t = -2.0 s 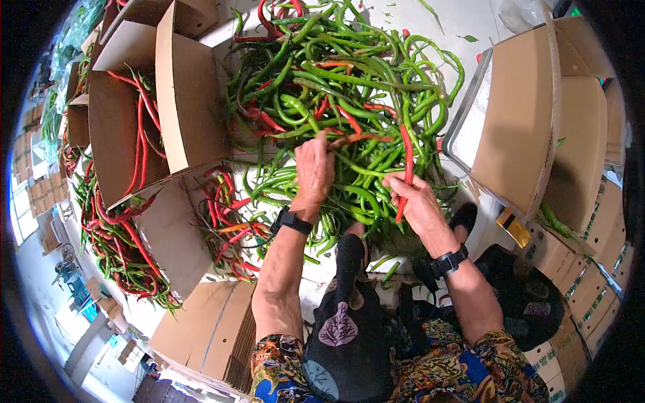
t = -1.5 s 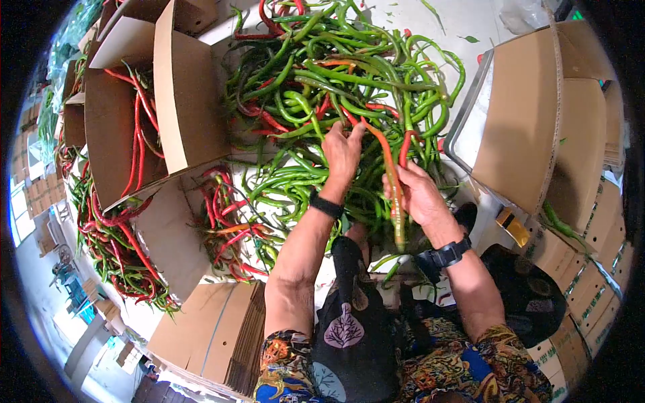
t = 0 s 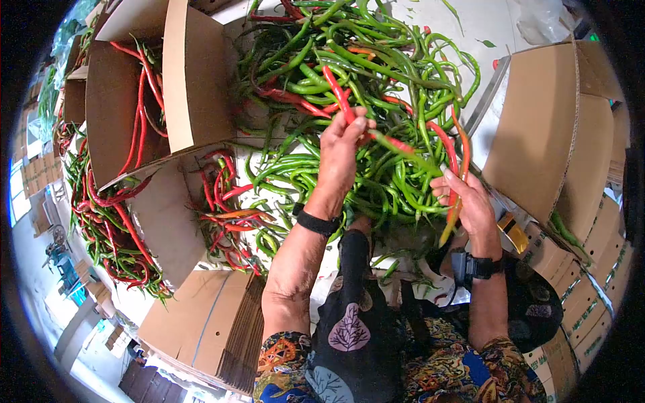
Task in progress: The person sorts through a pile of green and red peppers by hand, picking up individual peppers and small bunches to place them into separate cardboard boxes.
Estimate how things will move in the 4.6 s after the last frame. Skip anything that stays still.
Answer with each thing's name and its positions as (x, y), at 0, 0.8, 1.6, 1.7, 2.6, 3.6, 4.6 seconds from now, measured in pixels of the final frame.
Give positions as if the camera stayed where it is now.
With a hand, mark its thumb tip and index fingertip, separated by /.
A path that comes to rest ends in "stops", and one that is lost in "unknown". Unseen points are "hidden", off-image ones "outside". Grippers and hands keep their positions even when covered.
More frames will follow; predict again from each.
bunch of red and orange peppers: (456, 169) (445, 166) (441, 175) (441, 174) (435, 154) (476, 162) (466, 160)
left hand: (358, 119)/(359, 110) (418, 196)/(419, 175) (311, 60)/(311, 63) (321, 67)/(318, 65) (433, 195)/(428, 173) (444, 122)/(437, 111) (401, 102)/(403, 97)
right hand: (449, 171)/(442, 173) (443, 175)/(433, 166) (439, 168)/(435, 166) (440, 170)/(435, 169) (431, 164)/(427, 154) (476, 165)/(467, 150) (472, 166)/(460, 149)

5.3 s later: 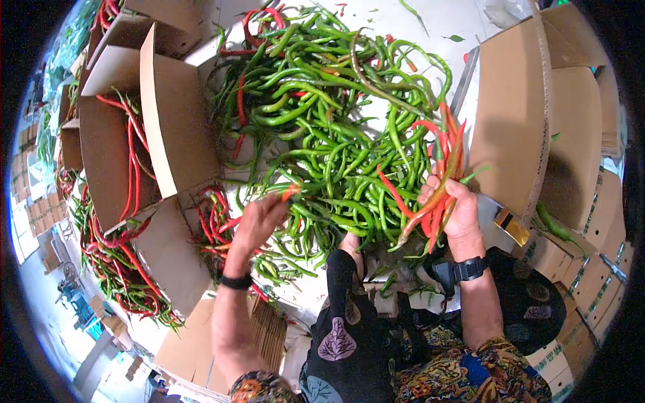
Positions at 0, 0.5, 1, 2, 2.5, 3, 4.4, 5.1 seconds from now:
bunch of red and orange peppers: (441, 176) (444, 167) (454, 174) (474, 251) (486, 270) (513, 361) (497, 372) (488, 357)
pair of dark green peppers: (371, 85) (374, 67) (367, 91) (127, 299) (66, 228) hidden hidden hidden
left hand: (280, 209)/(281, 208) (377, 96)/(387, 80) (356, 126)/(351, 119) (140, 317)/(141, 304) (30, 236)/(32, 202) outside outside (455, 378)/(459, 356)
right hand: (450, 185)/(435, 168) (445, 180)/(436, 165) (452, 194)/(441, 174) (479, 269)/(462, 228) (505, 276)/(488, 235) (531, 366)/(527, 332) (473, 396)/(477, 366) (509, 361)/(503, 341)

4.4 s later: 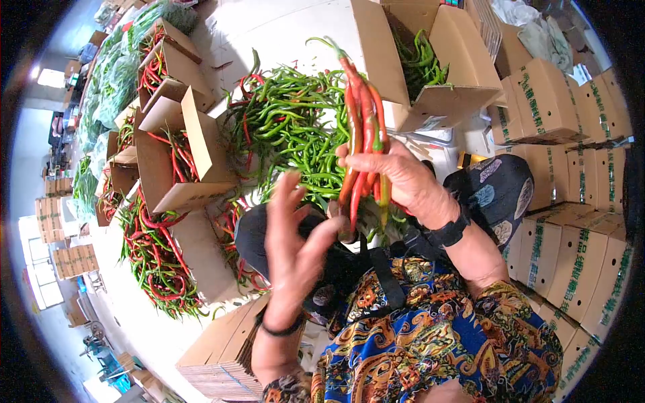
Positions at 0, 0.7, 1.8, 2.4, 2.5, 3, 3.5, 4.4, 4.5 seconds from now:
bunch of red and orange peppers: (364, 139) (371, 156) (335, 155) (346, 147) (349, 144) (343, 150) (345, 155) (332, 146) (304, 145)
curved red pepper: hidden hidden hidden hidden hidden hidden hidden (398, 119) (410, 108)
left hand: (330, 220)/(286, 175) (366, 185)/(362, 170) (352, 158)/(352, 143) (363, 170)/(354, 142) (368, 174)/(360, 145) (357, 166)/(352, 146) (358, 164)/(354, 149) (331, 161)/(321, 148) (300, 157)/(289, 150)
right hand: (357, 159)/(347, 142) (391, 146)/(378, 140) (390, 153)/(378, 149) (373, 212)/(380, 218) (378, 217)/(382, 221) (395, 195)/(382, 209) (397, 197)/(388, 212) (402, 149)/(410, 151) (403, 136)/(410, 141)

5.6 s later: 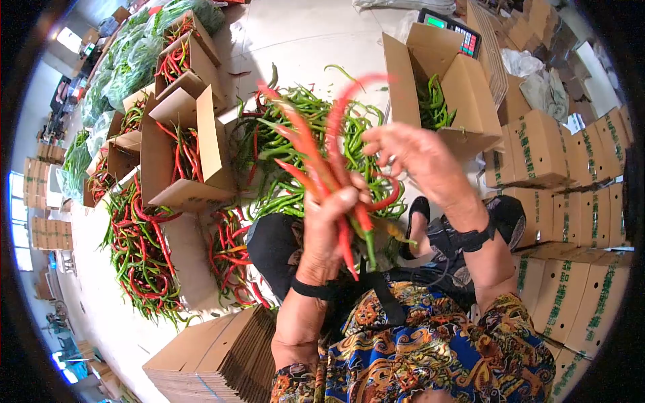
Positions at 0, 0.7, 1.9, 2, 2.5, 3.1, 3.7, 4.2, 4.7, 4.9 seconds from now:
bunch of red and orange peppers: (331, 171) (302, 191) (182, 151) stops
left hand: (352, 194)/(348, 167) (307, 178)/(298, 150) (285, 138)/(282, 119) (287, 131)/(284, 113) (302, 164)/(302, 162) (253, 207)/(252, 207) (297, 156)/(299, 148) (311, 129)/(312, 123) (321, 124)/(318, 118) (314, 114)/(313, 111)
right hand: (388, 139)/(372, 144) (375, 193)/(368, 186) (343, 165)/(340, 170) (344, 165)/(340, 170) (346, 154)/(343, 160) (333, 157)/(334, 152) (318, 167)/(315, 160) (335, 203)/(328, 195) (338, 190)/(333, 187) (342, 187)/(335, 181)

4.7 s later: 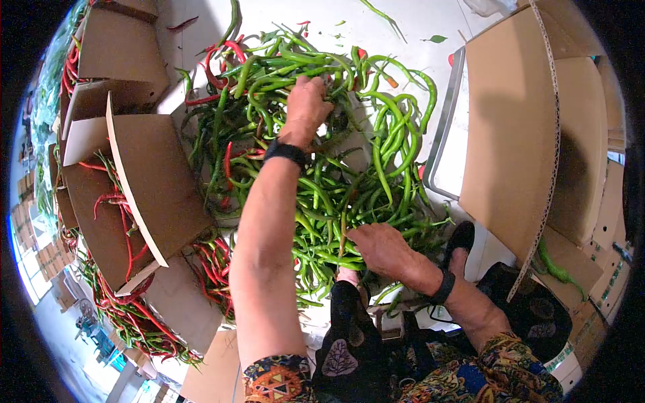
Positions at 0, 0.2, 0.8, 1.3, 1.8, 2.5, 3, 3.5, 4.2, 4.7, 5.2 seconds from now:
orange and green pepper: (319, 139) (319, 139) (319, 139) (319, 139) (308, 155) (214, 303) hidden hidden hidden hidden hidden
handful of green peppers: hidden hidden hidden hidden hidden (286, 204) (286, 204) (271, 195) (324, 237) stops
bunch of olive-green peppers: hidden hidden hidden hidden hidden hidden hidden hidden (355, 210) (338, 191) (422, 212)
left hand: (327, 104)/(320, 92) (313, 95)/(311, 87) (360, 58)/(354, 57) (287, 206)/(289, 199) (293, 161)/(293, 145) (217, 305)/(218, 302) (261, 190)/(239, 173) (271, 215)/(268, 206) (308, 272)/(303, 261) (319, 244)/(308, 234) (257, 298)/(252, 293)
right hand: (363, 247)/(353, 235) (369, 240)/(358, 228) (363, 254)/(360, 233) (375, 237)/(368, 224) (374, 240)/(370, 227) (353, 215)/(357, 212) (373, 229)/(365, 230) (295, 217)/(302, 187) (383, 228)/(384, 223) (350, 207)/(355, 196) (411, 210)/(410, 209)

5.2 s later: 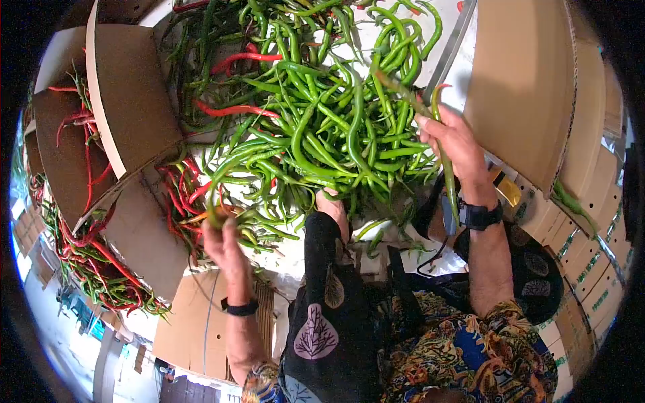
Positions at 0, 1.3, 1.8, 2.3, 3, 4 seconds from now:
bunch of olive-green peppers: (431, 121) (377, 146) (389, 141) (376, 142) (370, 145) (364, 95)
long red-orange pepper: (237, 110) (365, 118) (386, 113) (363, 123) (248, 121) hidden
slender red pepper: (245, 56) (245, 56) (257, 69) (249, 134) (364, 140) (382, 92)
left hand: (229, 220)/(223, 215) (282, 80)/(280, 71) (240, 89)/(241, 68) (257, 160)/(261, 146) (275, 163)/(278, 154) (217, 145)/(212, 137)
right hand: (421, 114)/(416, 117) (354, 140)/(350, 131) (380, 119)/(366, 112) (361, 145)/(348, 136) (363, 152)/(352, 138) (365, 93)/(364, 90)

